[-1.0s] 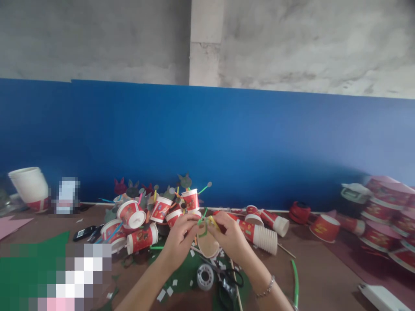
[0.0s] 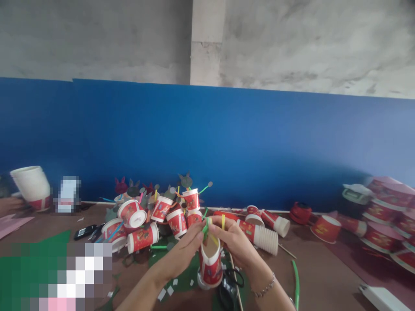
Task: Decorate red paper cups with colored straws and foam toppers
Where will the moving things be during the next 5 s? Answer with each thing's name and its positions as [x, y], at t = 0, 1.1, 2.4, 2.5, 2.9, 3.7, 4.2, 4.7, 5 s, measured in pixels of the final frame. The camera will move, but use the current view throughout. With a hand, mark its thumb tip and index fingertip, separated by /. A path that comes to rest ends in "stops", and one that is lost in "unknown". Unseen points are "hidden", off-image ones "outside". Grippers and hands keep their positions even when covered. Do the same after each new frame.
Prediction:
red paper cup with green and yellow straws: [210, 263] [204, 251] [211, 263] [210, 267] [213, 265] [211, 271] [211, 272] [209, 269] [207, 269]
left hand: [203, 234]/[209, 223] [195, 220]/[203, 228] [202, 242]/[201, 253] [202, 242]/[206, 249] [205, 237]/[213, 244] [209, 245]/[207, 253] [210, 239]/[211, 250] [208, 242]/[204, 248] [209, 239]/[202, 250]
right hand: [209, 224]/[203, 224] [205, 229]/[207, 233] [205, 241]/[204, 243] [205, 241]/[204, 243] [206, 235]/[206, 239] [203, 238]/[202, 247] [205, 233]/[207, 246] [202, 234]/[202, 245] [202, 233]/[204, 247]

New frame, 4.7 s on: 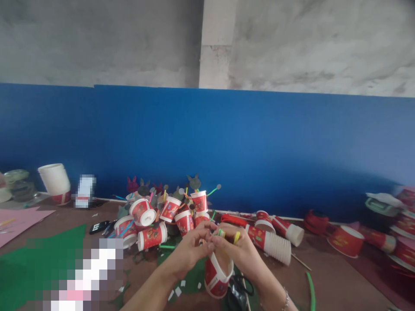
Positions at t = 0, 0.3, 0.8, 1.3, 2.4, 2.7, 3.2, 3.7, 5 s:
red paper cup with green and yellow straws: [218, 273] [216, 272] [217, 239] [206, 228] [202, 249] [190, 248] stops
round tape spool: [213, 282] [213, 282] [213, 282] [213, 282] [213, 282] [213, 282] [213, 282] [216, 277] [223, 263]
black-handled scissors: [239, 290] [239, 290] [239, 290] [239, 290] [239, 290] [239, 290] [235, 288] hidden [234, 278]
left hand: [218, 245]/[213, 251] [219, 242]/[212, 253] [230, 267]/[219, 223] [219, 240]/[207, 221] [201, 224]/[200, 223] [191, 226]/[193, 220] [188, 231]/[189, 227] outside outside/[223, 290]
right hand: [211, 237]/[211, 247] [212, 235]/[213, 250] [222, 219]/[220, 223] [220, 221]/[215, 217] [201, 260]/[200, 238] [226, 265]/[224, 260] [243, 284]/[229, 262] [217, 284]/[209, 267] [225, 271]/[220, 255]

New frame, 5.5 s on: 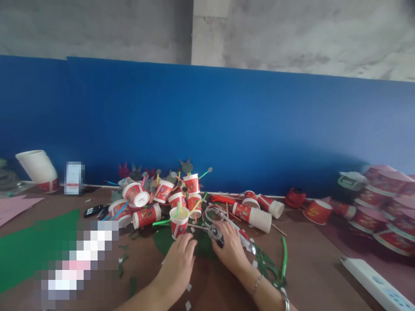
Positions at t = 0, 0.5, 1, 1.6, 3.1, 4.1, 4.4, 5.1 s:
round tape spool: [215, 232] [200, 246] [200, 247] [200, 247] [200, 245] hidden hidden [200, 251]
black-handled scissors: [220, 241] hidden hidden [219, 232] stops
dark green foam sheet scrap: [202, 251] [193, 256] [191, 261] [207, 253] stops
wooden stick: [227, 219] [227, 219] [227, 219] [228, 226] [225, 233] stops
left hand: [187, 255]/[199, 246] [190, 270]/[196, 267] [179, 252]/[189, 238] [178, 212]/[176, 219] [200, 263]/[207, 256] [202, 287]/[196, 291] [203, 285]/[196, 295] [187, 265]/[200, 257]
right hand: [218, 239]/[213, 225] [206, 256]/[196, 236] [212, 247]/[204, 232] [226, 230]/[220, 224] [226, 214]/[222, 218] unknown

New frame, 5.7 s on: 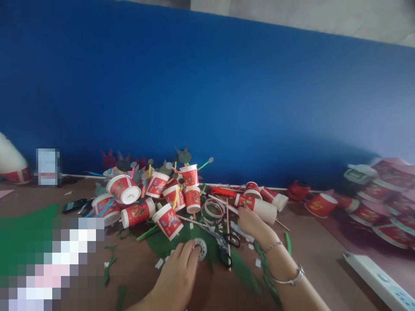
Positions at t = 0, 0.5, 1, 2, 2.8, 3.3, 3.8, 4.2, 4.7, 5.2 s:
round tape spool: [199, 250] [198, 253] [194, 259] [196, 260] stops
white marker with red end: [224, 204] [228, 192] [199, 227] [212, 213] [176, 273] [192, 274] [225, 234] [221, 227] [239, 209] [208, 244]
dark green foam sheet scrap: [209, 255] [209, 255] [209, 255] [209, 255] [209, 255] [209, 255] [209, 255] [209, 255] [209, 255] [180, 265]
left hand: [188, 263]/[200, 248] [170, 279]/[193, 242] [186, 269]/[196, 258] [188, 270]/[194, 247] [173, 272]/[182, 265] [193, 269]/[199, 251] [212, 250]/[217, 257] [212, 242]/[217, 244] [187, 240]/[202, 229] [191, 283]/[197, 273]
right hand: [240, 220]/[234, 218] [231, 197]/[227, 198] [203, 232]/[204, 239] [212, 219]/[211, 231] [189, 275]/[189, 280] [198, 261]/[188, 256] [214, 214]/[216, 239] [210, 210]/[212, 235] [227, 196]/[217, 198] [212, 266]/[199, 242]

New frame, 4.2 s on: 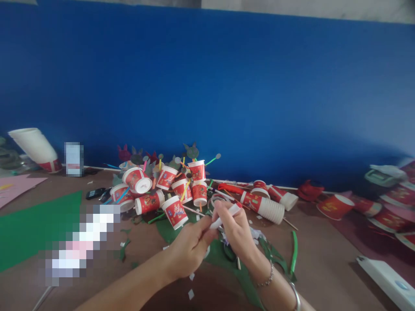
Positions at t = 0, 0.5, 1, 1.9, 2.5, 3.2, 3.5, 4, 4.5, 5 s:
white marker with red end: [225, 217] [244, 203] [213, 234] [215, 236] [214, 239] [228, 231] [229, 229] [213, 216] [189, 227] [187, 230]
dark green foam sheet scrap: [213, 257] [213, 257] [187, 251] [184, 258] stops
left hand: [217, 230]/[221, 234] [193, 229]/[208, 221] [197, 268]/[202, 260] [195, 279]/[197, 280] [196, 279]/[197, 276] [199, 278]/[210, 258] [205, 272]/[213, 248] stops
right hand: [216, 201]/[216, 224] [233, 190]/[223, 192] [216, 254]/[204, 232] [212, 257]/[204, 234] [210, 261]/[201, 238] [223, 240]/[217, 225] [222, 234]/[218, 225] [210, 211]/[207, 221] [184, 226]/[191, 234] [183, 233]/[186, 232]

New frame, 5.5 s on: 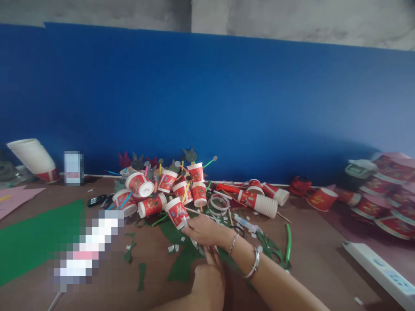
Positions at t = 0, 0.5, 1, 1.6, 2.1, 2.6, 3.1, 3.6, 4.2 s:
white marker with red end: [191, 230] [191, 227] [193, 225] [198, 221] [208, 220] [219, 227] [227, 235] [232, 255] [229, 268]
left hand: [210, 267]/[214, 246] [206, 267]/[214, 244] [206, 267]/[214, 244] [207, 266]/[213, 243] [204, 267]/[212, 244] [203, 257]/[210, 240] [202, 250]/[208, 241] [203, 255]/[207, 250] [207, 253]/[206, 255]
right hand: [184, 231]/[189, 232] [185, 225]/[191, 227] [189, 220]/[193, 223] [196, 216]/[198, 224] [205, 216]/[208, 226] [215, 222]/[215, 233] [222, 231]/[221, 240] [227, 252]/[225, 258] [224, 266]/[221, 269]

